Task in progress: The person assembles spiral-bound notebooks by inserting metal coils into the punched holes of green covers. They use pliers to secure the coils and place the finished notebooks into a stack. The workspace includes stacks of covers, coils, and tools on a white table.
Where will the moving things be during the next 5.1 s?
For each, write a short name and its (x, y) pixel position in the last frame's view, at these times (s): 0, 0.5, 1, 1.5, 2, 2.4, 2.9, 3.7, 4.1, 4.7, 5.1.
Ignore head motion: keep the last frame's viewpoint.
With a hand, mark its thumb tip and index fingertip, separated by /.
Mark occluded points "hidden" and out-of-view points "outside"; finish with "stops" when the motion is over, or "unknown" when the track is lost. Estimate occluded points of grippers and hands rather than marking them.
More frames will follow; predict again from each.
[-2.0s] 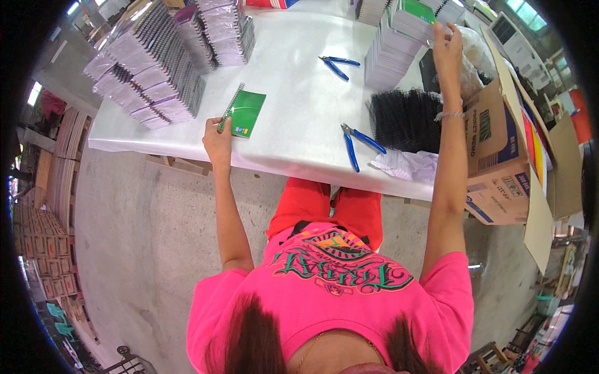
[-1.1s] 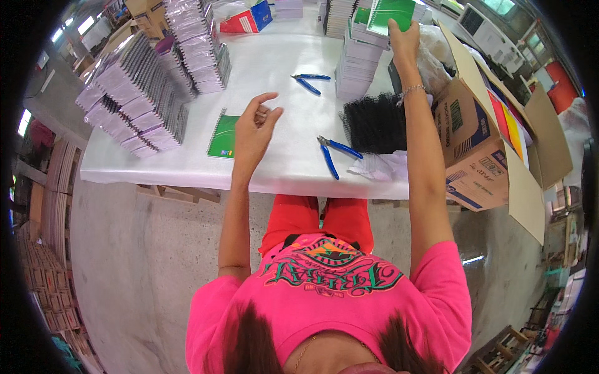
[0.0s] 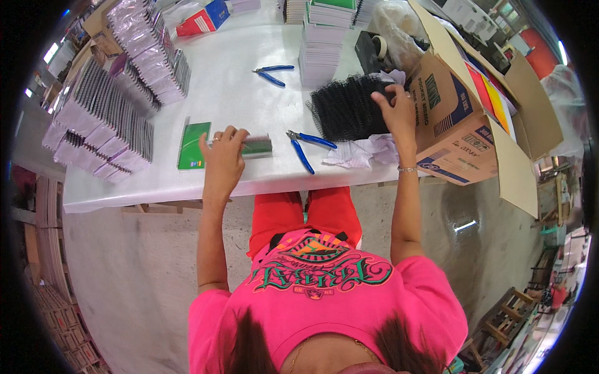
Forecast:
black spiral coil: hidden hidden (393, 103) (339, 125) (296, 135) (296, 137) (308, 142) (318, 119) (319, 121) (311, 124) (307, 129)
left hand: (238, 148)/(243, 137) (283, 148)/(257, 144) (277, 143)/(256, 139) (274, 143)/(256, 141) (276, 141)/(257, 139) stops
right hand: (376, 95)/(388, 91) (377, 105)/(384, 102) (397, 100)/(398, 92) (339, 130)/(331, 119) (302, 144)/(295, 136) (304, 145)/(296, 133) (308, 146)/(298, 136) (336, 114)/(338, 106) (338, 116)/(339, 111) (327, 123)/(329, 117) (323, 125)/(324, 120)

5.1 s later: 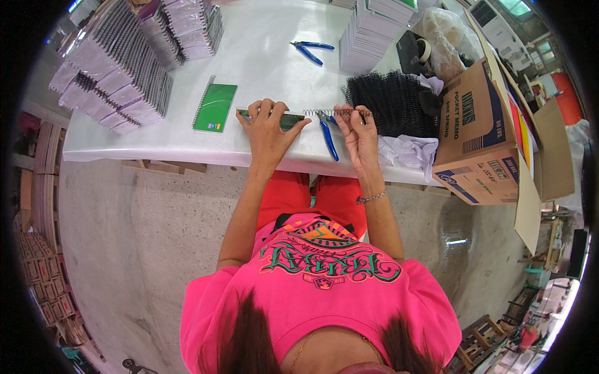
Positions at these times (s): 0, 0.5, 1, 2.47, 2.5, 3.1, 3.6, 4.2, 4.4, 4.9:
black spiral coil: (337, 113) (336, 116) (337, 135) (316, 120) (315, 121) (334, 144) (325, 149) (332, 141) (329, 140) (313, 136)
black rubber pad: (430, 102) (430, 102) (430, 102) (430, 102) (430, 102) (433, 107) (334, 115) (325, 107) (320, 112) (303, 118)
left hand: (306, 122)/(285, 113) (306, 122)/(285, 112) (304, 126)/(285, 114) (290, 119)/(267, 98) (290, 120)/(267, 99) (286, 124)/(267, 103) (292, 132)/(268, 96) (292, 132)/(268, 93) (294, 131)/(263, 87) (293, 133)/(260, 85)
right hand: (355, 113)/(357, 108) (353, 112)/(354, 111) (346, 140)/(349, 133) (305, 118)/(312, 116) (304, 119)/(311, 117) (420, 111)/(431, 104) (362, 126)/(348, 122) (324, 124)/(334, 117) (318, 128)/(328, 115) (318, 127)/(314, 122)

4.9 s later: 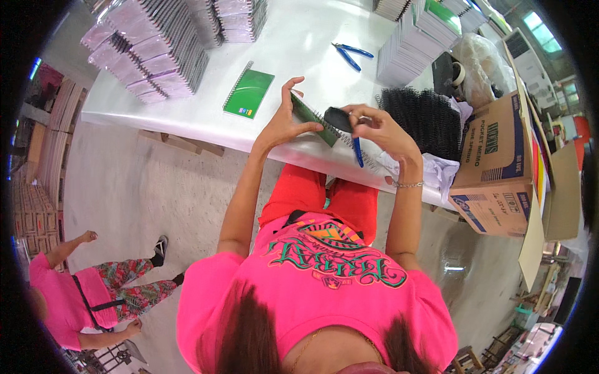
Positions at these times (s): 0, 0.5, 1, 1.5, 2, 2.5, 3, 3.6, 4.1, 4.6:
black spiral coil: (343, 138) (345, 123) (342, 121) (341, 128) (336, 123) (324, 113) (322, 103) stops
black rubber pad: (340, 119) (334, 103) (334, 104) (323, 101) (319, 96) stops
blue-handled pliers: (358, 147) (358, 147) (358, 147) (358, 147) (358, 147) (359, 134) (374, 129) (310, 139) (300, 135) (303, 139)
left hand: (324, 132)/(298, 79) (320, 126)/(304, 83) (308, 110)/(309, 99) (309, 105)/(314, 85) (308, 103)/(313, 80) (299, 112)/(295, 94) (299, 111)/(297, 105) (298, 112)/(300, 99) (292, 118)/(301, 105) (293, 121)/(302, 106)
right hand: (352, 131)/(347, 125) (342, 111)/(345, 107) (344, 102)/(339, 107) (330, 108)/(334, 106) (326, 103)/(333, 103) (355, 133)/(371, 116) (373, 125)/(384, 106) (307, 156)/(316, 126) (303, 147)/(311, 124) (303, 150)/(312, 131)

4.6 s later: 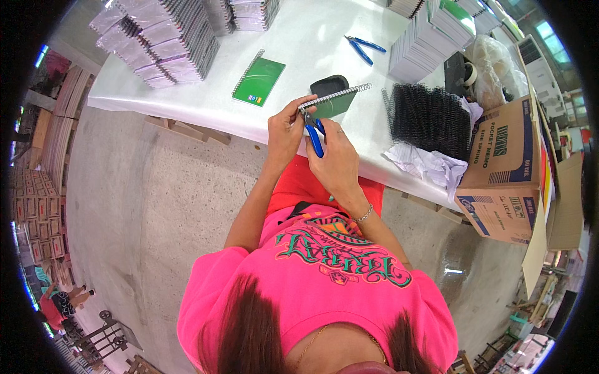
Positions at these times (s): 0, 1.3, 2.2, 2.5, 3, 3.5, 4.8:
green spiral notebook: (332, 104) (260, 87) (259, 79) (248, 79) (252, 76) stops
green spiral notebook: (456, 16) (456, 16) (456, 16) (456, 16) (456, 16) (460, 16) (318, 112)
black spiral coil: (335, 95) (274, 95) (272, 90) (260, 90) stops
black rubber pad: (329, 86) (329, 86) (329, 86) (329, 86) (329, 86) (346, 76) (342, 76)
blue-handled pliers: (313, 129) (357, 119) (356, 117) (358, 117) (366, 121) stops
left hand: (303, 111)/(312, 96) (271, 62)/(286, 52) (244, 106)/(256, 78) (232, 105)/(244, 78) (268, 95)/(276, 64) (341, 90)/(338, 67) (316, 115)/(322, 103)
right hand: (312, 140)/(321, 122) (356, 118)/(370, 109) (362, 122)/(369, 112) (350, 125)/(367, 111) (380, 80)/(406, 67) (459, 16)/(460, 25) (449, 107)/(455, 102)

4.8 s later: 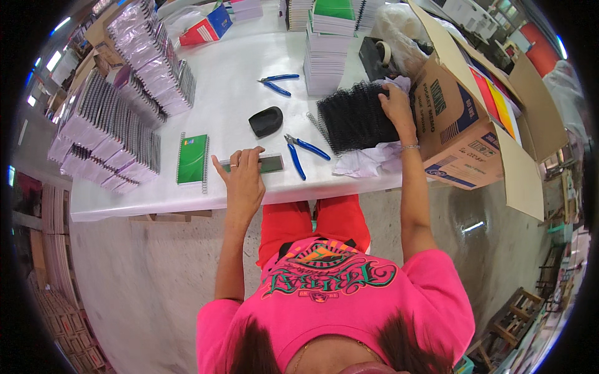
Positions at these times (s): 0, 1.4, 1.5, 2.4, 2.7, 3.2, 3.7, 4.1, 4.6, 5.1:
black spiral coil: hidden hidden hidden (337, 128) (302, 149) (298, 150) (289, 147) (287, 152) (309, 165) (311, 170)
black rubber pad: (266, 122) (266, 122) (266, 122) (266, 122) (266, 122) (266, 122) (266, 122) (266, 122) (268, 120) (288, 143)
left hand: (260, 166)/(260, 154) (287, 159)/(266, 156) (287, 160)/(265, 157) (286, 158)/(267, 155) (285, 159)/(267, 155) (286, 158)/(268, 153) (270, 156)/(264, 150) (258, 161)/(240, 151) (268, 163)/(238, 144) (269, 162)/(239, 145)
right hand: (379, 93)/(383, 86) (399, 118)/(404, 115) (398, 122)/(402, 119) (333, 129)/(330, 122) (295, 155)/(296, 147) (294, 154)/(292, 149) (286, 150)/(287, 145) (280, 154)/(282, 150) (268, 138)/(274, 122) (292, 161)/(299, 149)

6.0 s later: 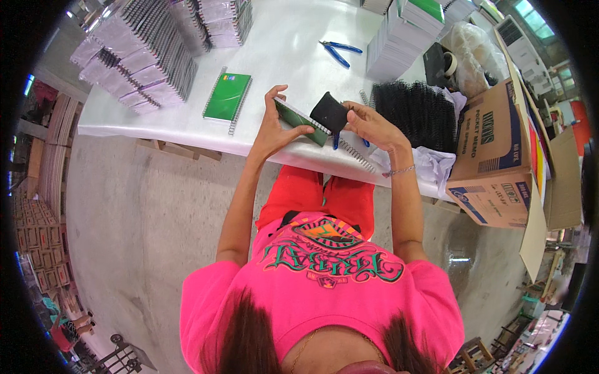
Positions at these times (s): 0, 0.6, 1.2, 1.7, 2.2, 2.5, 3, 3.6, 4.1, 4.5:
green spiral notebook: (301, 122) (303, 123) (303, 124) (306, 122) (309, 120) (310, 120) (310, 117) (306, 109) stops
black spiral coil: (344, 145) (345, 147) (331, 137) (329, 131) (327, 120) (323, 119) (317, 108) (308, 96) stops
black rubber pad: (330, 113) (336, 125) (334, 106) (322, 102) (321, 102) (313, 100) (313, 87) stops
blue-handled pliers: (343, 137) (343, 137) (343, 137) (343, 137) (343, 137) (343, 137) (343, 137) (361, 124) (287, 146) (274, 151)
left hand: (313, 132)/(283, 89) (315, 134)/(282, 83) (313, 135)/(285, 89) (313, 131)/(292, 88) (306, 118)/(295, 88) (302, 112)/(296, 86) (299, 108)/(291, 83) (287, 106)/(288, 100) (286, 113)/(287, 102) (282, 115)/(287, 101)
right hand: (344, 114)/(334, 119) (346, 131)/(350, 128) (331, 123)/(341, 120) (330, 105)/(335, 108) (325, 103)/(332, 107) (319, 101)/(325, 103) (314, 90)/(323, 84) (349, 130)/(367, 108) (285, 151)/(304, 114) (283, 154)/(290, 117)

